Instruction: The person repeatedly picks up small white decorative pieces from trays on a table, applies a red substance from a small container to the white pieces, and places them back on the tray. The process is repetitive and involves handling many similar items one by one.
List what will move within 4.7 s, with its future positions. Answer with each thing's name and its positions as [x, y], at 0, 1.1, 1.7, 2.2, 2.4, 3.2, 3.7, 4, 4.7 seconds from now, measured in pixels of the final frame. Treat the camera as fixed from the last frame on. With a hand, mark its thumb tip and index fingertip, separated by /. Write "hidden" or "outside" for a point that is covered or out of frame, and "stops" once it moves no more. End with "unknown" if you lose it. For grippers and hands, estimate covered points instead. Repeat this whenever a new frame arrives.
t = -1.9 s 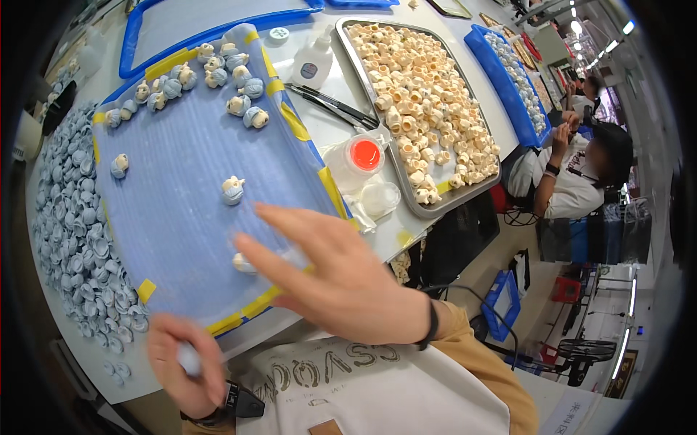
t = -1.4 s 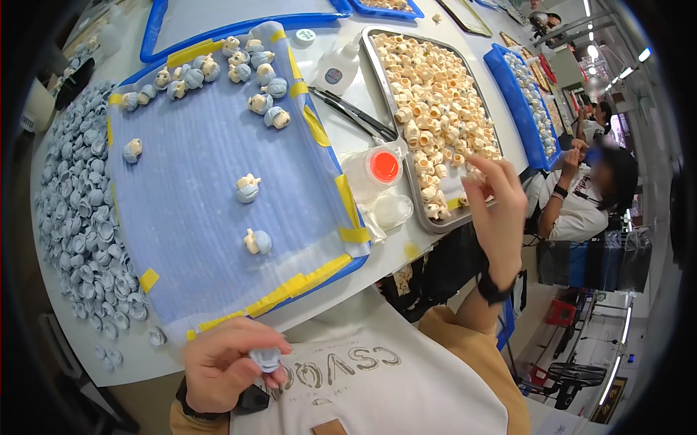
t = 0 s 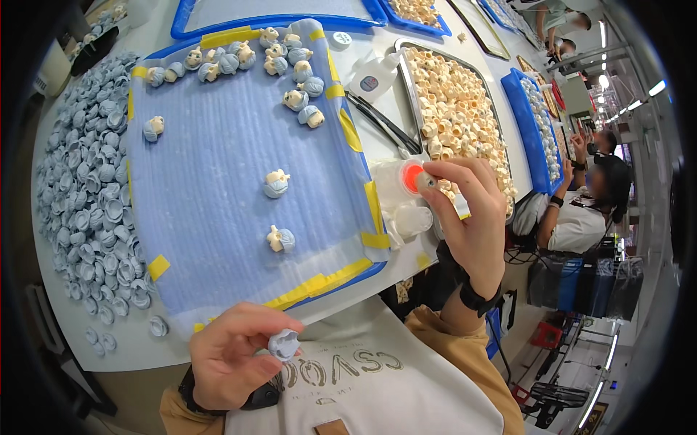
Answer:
light blue hair shell: [284, 345] [292, 345] [332, 239] [314, 169] stops
cream doll face piece: [426, 182] [302, 336] [302, 249] [306, 176] stops
handful of light blue hair shells: hidden hidden hidden [145, 318] [132, 312] [105, 327] [109, 374] [134, 365] [249, 339]
cream doll face piece: hidden hidden hidden hidden hidden [461, 220] [465, 217] [461, 293] [311, 318]
left hand: [272, 364]/[279, 322] [274, 332]/[277, 285] [132, 369]/[75, 363] [174, 307]/[114, 288] [146, 312]/[110, 302] [106, 317]/[97, 311] [92, 374]/[85, 356] [106, 346]/[120, 318] [247, 300]/[283, 291]
right hand: [428, 188]/[434, 171] [312, 352]/[295, 323] [342, 258]/[330, 202] [343, 278]/[333, 225] [343, 281]/[330, 231] [461, 226]/[467, 215] [463, 225]/[471, 213] [454, 308]/[457, 284] [310, 326]/[294, 309]

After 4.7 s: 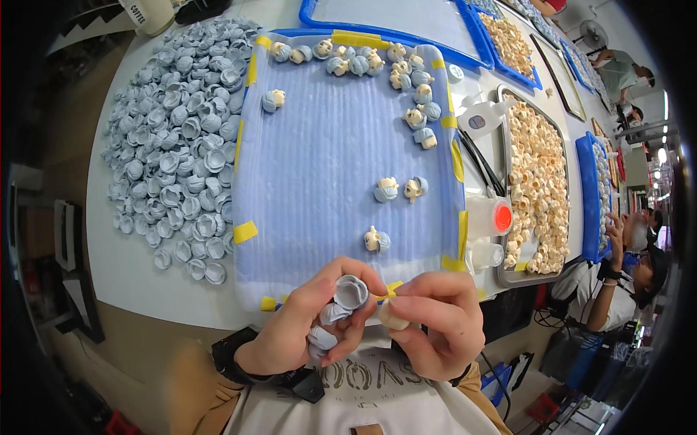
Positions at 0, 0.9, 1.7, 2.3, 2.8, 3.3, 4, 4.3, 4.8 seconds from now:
handful of light blue hair shells: [331, 322] [307, 337] [340, 302] [308, 303] [283, 303] [250, 275] [337, 324] [328, 319] [328, 316]
cream doll face piece: [393, 315] [510, 222] [413, 322] [376, 324] [422, 303] [371, 209] stops
light blue hair shell: [350, 291] [325, 337] [367, 305] [368, 320] [410, 298] [380, 213] stops
cream doll face piece: hidden hidden hidden hidden hidden [537, 262] [430, 336] [517, 270] [510, 221]
left hand: [345, 285]/[376, 286] [286, 330]/[318, 320] [342, 300]/[365, 290] [357, 305]/[358, 316] [261, 275]/[305, 255] [242, 231]/[281, 213] [344, 306]/[374, 291] [335, 309]/[364, 279] [338, 324]/[358, 307]
right hand: [387, 323]/[394, 302] [511, 232]/[517, 211] [401, 335]/[420, 311] [359, 335]/[378, 291] [383, 315]/[410, 275] [536, 267]/[543, 256] [421, 351]/[416, 324] [510, 277]/[523, 257] [512, 230]/[519, 209]

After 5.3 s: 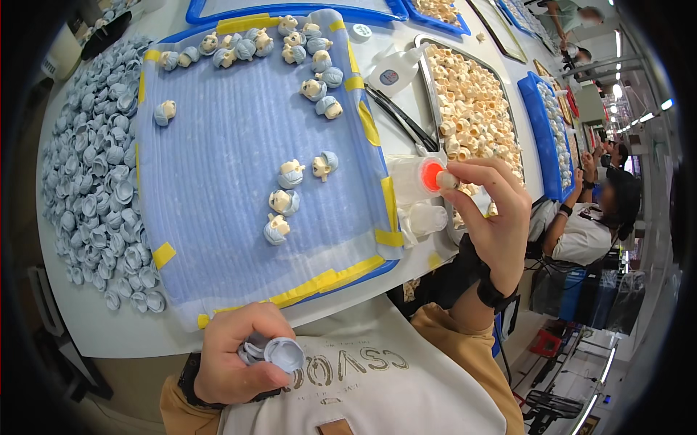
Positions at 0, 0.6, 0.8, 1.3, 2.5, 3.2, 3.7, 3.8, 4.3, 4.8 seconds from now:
handful of light blue hair shells: [269, 352] [278, 350] [277, 352] [272, 354] hidden hidden [291, 346] [295, 346] [301, 349] [306, 352]
cream doll face piece: [446, 181] [338, 362] [318, 350] [318, 353] [323, 299] [331, 306] [339, 333] [347, 334] [342, 342] [338, 349]
left hand: [293, 379]/[283, 347] [326, 391]/[293, 345] [334, 389]/[292, 348] [335, 394]/[295, 345] [308, 312]/[318, 319] [318, 309]/[327, 324] [335, 352]/[318, 310] [336, 350]/[322, 312] [326, 342]/[315, 320] [336, 366]/[317, 329]
right hand: [448, 190]/[456, 170] [343, 362]/[344, 342] [333, 360]/[329, 337] [322, 364]/[320, 340] [312, 327]/[318, 280] [316, 327]/[325, 290] [337, 378]/[339, 316] [352, 377]/[333, 298] [345, 369]/[313, 307] [333, 362]/[329, 338]

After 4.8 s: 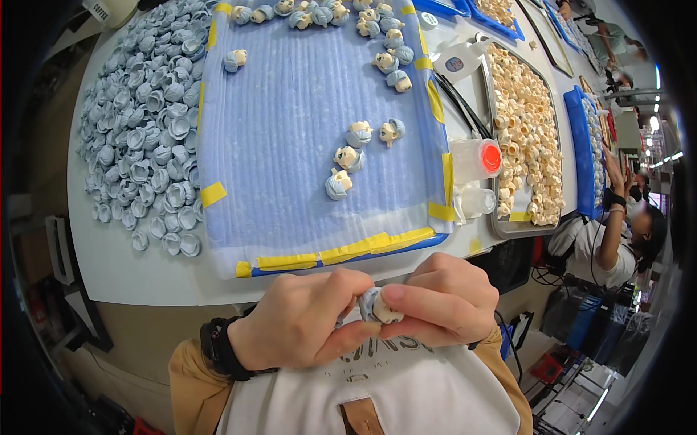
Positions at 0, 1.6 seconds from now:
cream doll face piece: [387, 310] [500, 165]
left hand: [379, 329]/[366, 288] [367, 319]/[369, 283]
right hand: [376, 325]/[386, 292] [500, 173]/[505, 156]

